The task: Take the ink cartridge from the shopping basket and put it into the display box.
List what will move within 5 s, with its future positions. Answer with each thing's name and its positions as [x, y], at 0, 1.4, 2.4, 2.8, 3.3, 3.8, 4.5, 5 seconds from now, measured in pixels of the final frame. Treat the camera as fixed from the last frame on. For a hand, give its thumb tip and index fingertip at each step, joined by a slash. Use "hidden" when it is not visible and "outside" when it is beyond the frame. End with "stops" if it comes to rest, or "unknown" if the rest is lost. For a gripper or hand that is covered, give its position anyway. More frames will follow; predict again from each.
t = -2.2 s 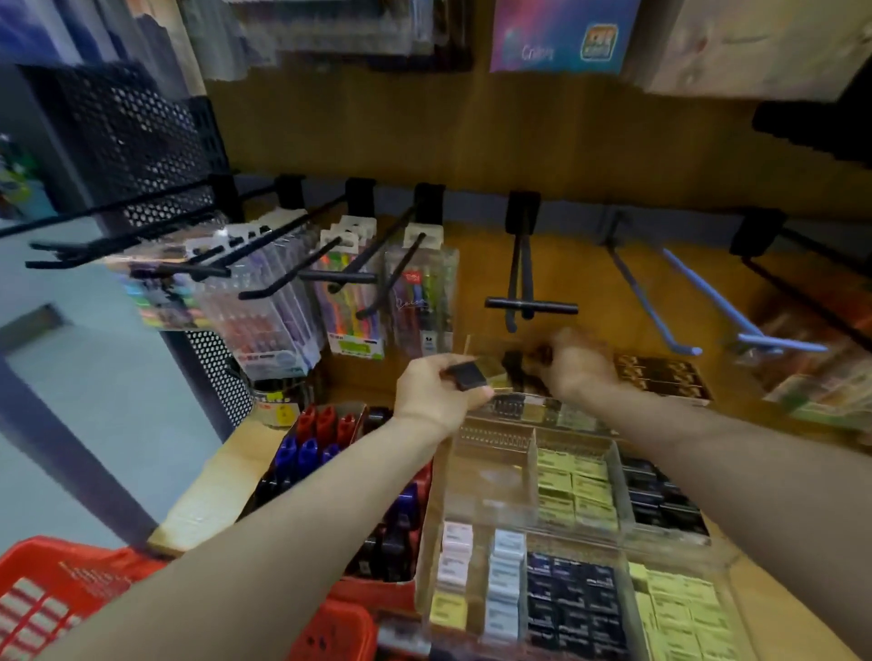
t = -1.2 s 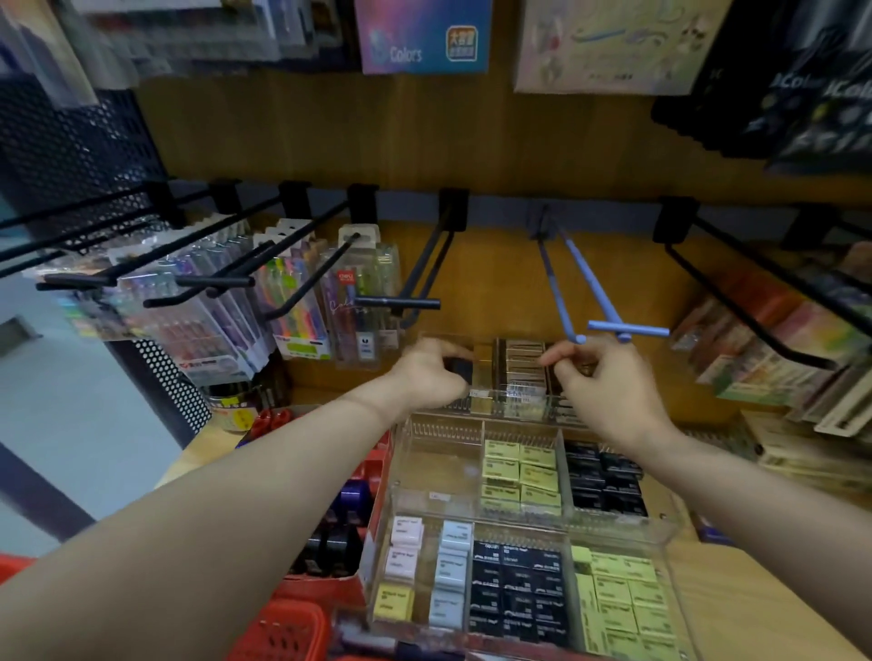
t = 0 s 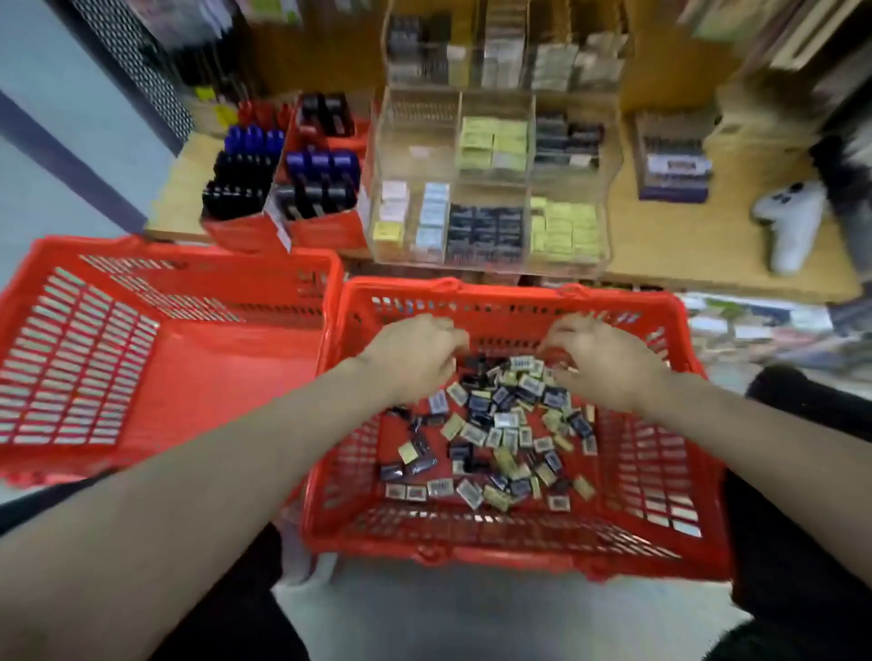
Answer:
black and yellow cartridge box: hidden [472, 417] hidden hidden hidden [442, 255] [434, 197] [444, 113]
black and yellow cartridge box: hidden hidden hidden hidden [514, 353] [516, 274] [440, 260] [486, 89]
left hand: [446, 358]/[459, 346] [468, 427]/[464, 418] [444, 373]/[445, 380] [507, 372]/[491, 356] [511, 354]/[513, 346] [431, 245]/[463, 235] [430, 202]/[437, 175] [476, 127]/[461, 94]
right hand: [552, 367]/[541, 351] [469, 432]/[470, 421] [519, 445]/[510, 445] [545, 444]/[535, 442] [519, 354]/[507, 350] [521, 293]/[512, 260] [448, 258]/[454, 189] [460, 57]/[482, 52]

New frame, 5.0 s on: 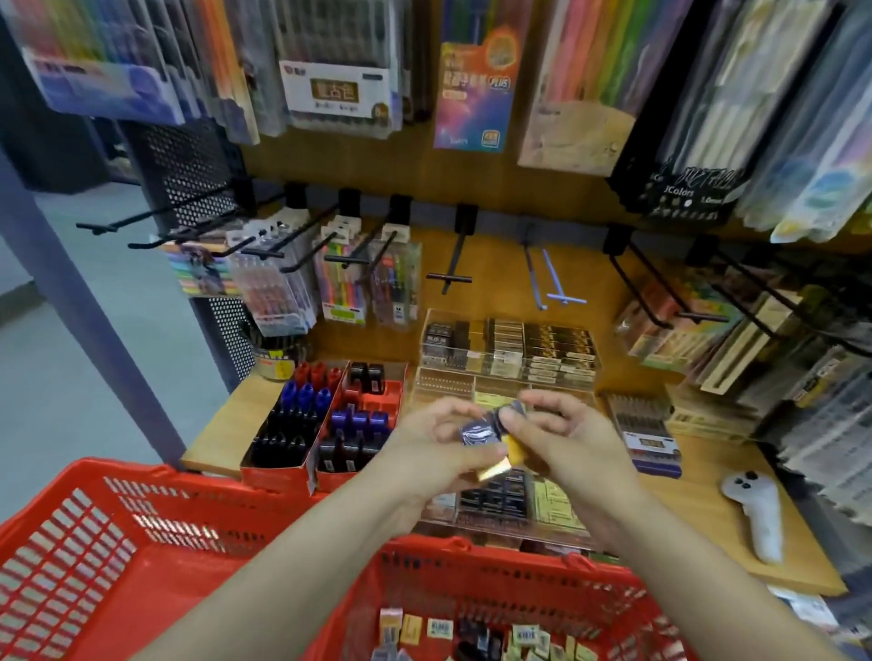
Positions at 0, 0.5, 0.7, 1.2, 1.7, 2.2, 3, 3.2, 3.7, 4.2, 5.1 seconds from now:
black and yellow cartridge box: [481, 438] [452, 321] [446, 311] [462, 340] [466, 337] [470, 335] hidden hidden hidden hidden hidden
black and yellow cartridge box: [512, 428] [525, 336] [495, 310] hidden hidden hidden hidden hidden hidden hidden hidden
left hand: [505, 453]/[492, 423] [462, 323]/[450, 317] [452, 309]/[442, 302] [461, 315]/[447, 313] [467, 325]/[455, 325] [485, 341]/[463, 323] [517, 416]/[525, 392] [502, 597]/[506, 585] outside/[462, 641] outside outside
right hand: [496, 413]/[507, 398] [525, 331]/[524, 327] [473, 308]/[491, 308] [490, 326]/[471, 318] [487, 338]/[481, 343] [534, 374]/[536, 340] [557, 410]/[553, 368] [589, 611]/[580, 606] outside outside [518, 642]/[511, 628]

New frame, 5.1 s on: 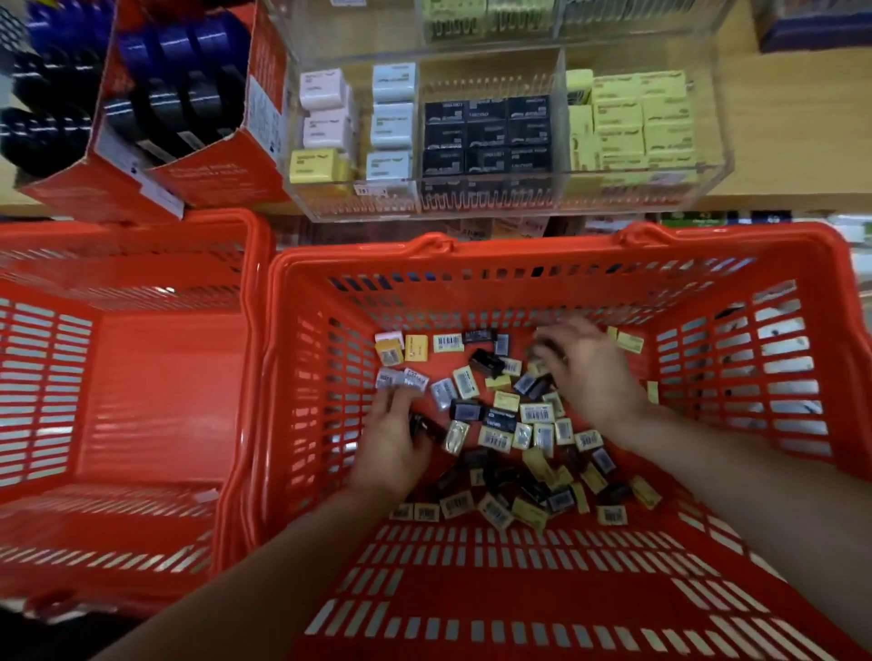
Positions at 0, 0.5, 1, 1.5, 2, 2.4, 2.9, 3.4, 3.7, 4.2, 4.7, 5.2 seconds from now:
black patterned cartridge box: [425, 427] [454, 428] [388, 413] [392, 416] [475, 361] hidden outside outside outside outside hidden hidden
black patterned cartridge box: hidden hidden hidden [450, 452] [568, 357] hidden [620, 14] outside outside hidden hidden hidden
left hand: [422, 429]/[430, 394] [471, 436]/[476, 425] [399, 417]/[395, 411] [388, 430]/[397, 408] [481, 349]/[507, 334] unknown
right hand: [542, 347]/[533, 334] [493, 425]/[487, 416] [454, 498]/[427, 470] [458, 464]/[448, 446] [576, 369]/[574, 292] unknown

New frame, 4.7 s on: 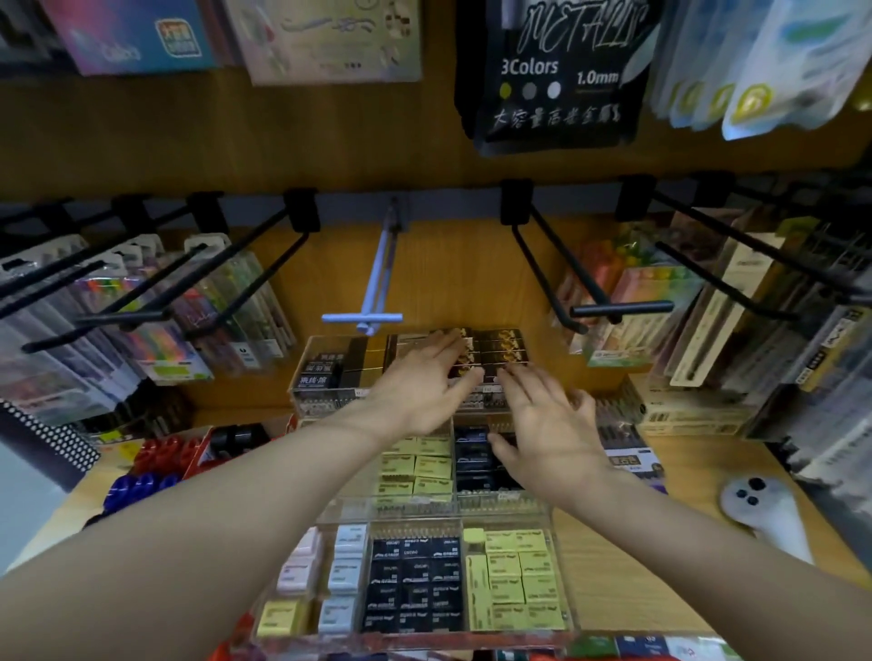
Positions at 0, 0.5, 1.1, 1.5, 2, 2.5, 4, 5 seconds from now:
left hand: [481, 367]/[463, 335] [415, 546]/[438, 505] [485, 353]/[466, 323] [482, 368]/[467, 322] [440, 569]/[453, 529] outside outside outside
right hand: [487, 423]/[500, 356] [519, 512]/[510, 438] [503, 441]/[493, 363] [506, 448]/[497, 364] [508, 557]/[489, 527] outside outside outside

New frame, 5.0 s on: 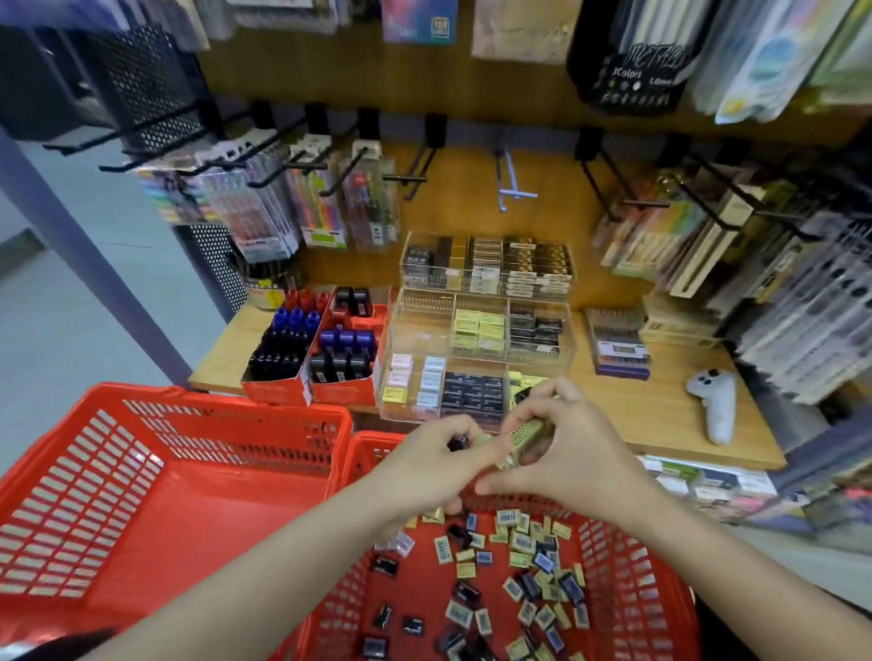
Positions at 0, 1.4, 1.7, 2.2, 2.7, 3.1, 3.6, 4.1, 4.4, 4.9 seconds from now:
small black cartridge box: hidden [582, 334] [544, 381] [543, 386] [567, 344] [506, 373] [463, 377] hidden hidden hidden
yellow cartridge box: [529, 435] hidden [587, 403] [582, 411] hidden hidden hidden hidden [520, 364] [551, 366]
yellow cartridge box: [488, 444] [517, 398] [496, 364] [505, 364] [468, 344] [466, 345] [433, 335] [438, 337] [452, 355] [483, 362]
bunch of yellow cartridge boxes: hidden [467, 455] [452, 376] [467, 401] [447, 375] [448, 373] [414, 374] [419, 377] [429, 391] [451, 409]
small black cartridge box: [458, 443] hidden [432, 373] [443, 379] [425, 352] [428, 351] hidden hidden hidden hidden
left hand: [510, 433]/[486, 460] [517, 398]/[509, 415] [502, 368]/[480, 379] [509, 368]/[496, 384] [474, 340]/[459, 357] [475, 341]/[461, 359] [441, 332]/[429, 352] [446, 334]/[435, 354] [461, 349]/[441, 374] [486, 359]/[474, 381]
right hand: [475, 493]/[500, 440] [547, 371]/[573, 383] [536, 399]/[575, 365] [534, 407]/[540, 366] [569, 348]/[566, 334] [511, 381]/[502, 366] [463, 377]/[461, 369] [476, 394]/[453, 372] [516, 379]/[503, 354] [548, 361]/[540, 363]

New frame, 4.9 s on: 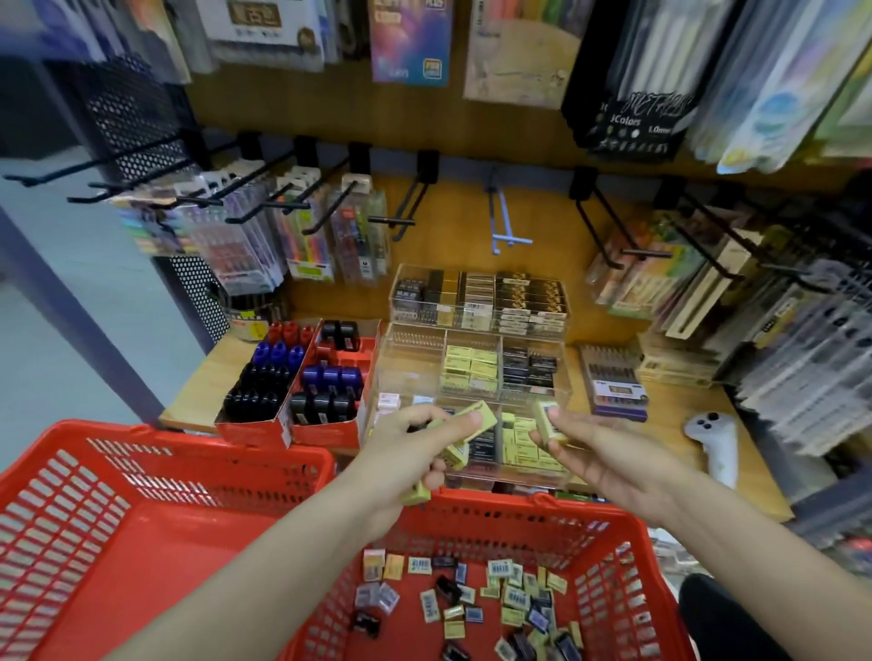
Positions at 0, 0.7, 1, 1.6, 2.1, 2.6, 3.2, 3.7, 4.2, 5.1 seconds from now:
yellow cartridge box: [548, 418] [473, 352] [462, 354] [455, 345] [453, 344] [453, 344] hidden hidden hidden hidden
yellow cartridge box: [474, 418] [402, 369] [401, 376] [404, 382] [421, 374] [481, 355] [464, 360] [479, 357] stops
bunch of yellow cartridge boxes: [439, 469] [374, 417] [372, 422] [371, 427] [384, 423] [369, 429] [389, 415] [404, 454] [379, 486] [397, 465]
small black cartridge box: hidden hidden hidden hidden hidden hidden hidden [419, 407] [402, 437] [473, 406]
left hand: [478, 413]/[464, 436] [406, 361]/[385, 388] [404, 370]/[387, 392] [406, 376]/[394, 398] [420, 370]/[417, 383] [398, 393]/[403, 392] [415, 381]/[412, 371] [434, 425]/[436, 407] [418, 457]/[405, 423] [455, 397]/[461, 411]
right hand: [544, 413]/[535, 412] [467, 367]/[468, 342] [473, 368]/[463, 366] [472, 362]/[452, 347] [463, 360]/[448, 337] [475, 360]/[486, 345] [454, 364]/[470, 342] [436, 429]/[424, 424] [436, 458]/[431, 444] [475, 390]/[461, 431]

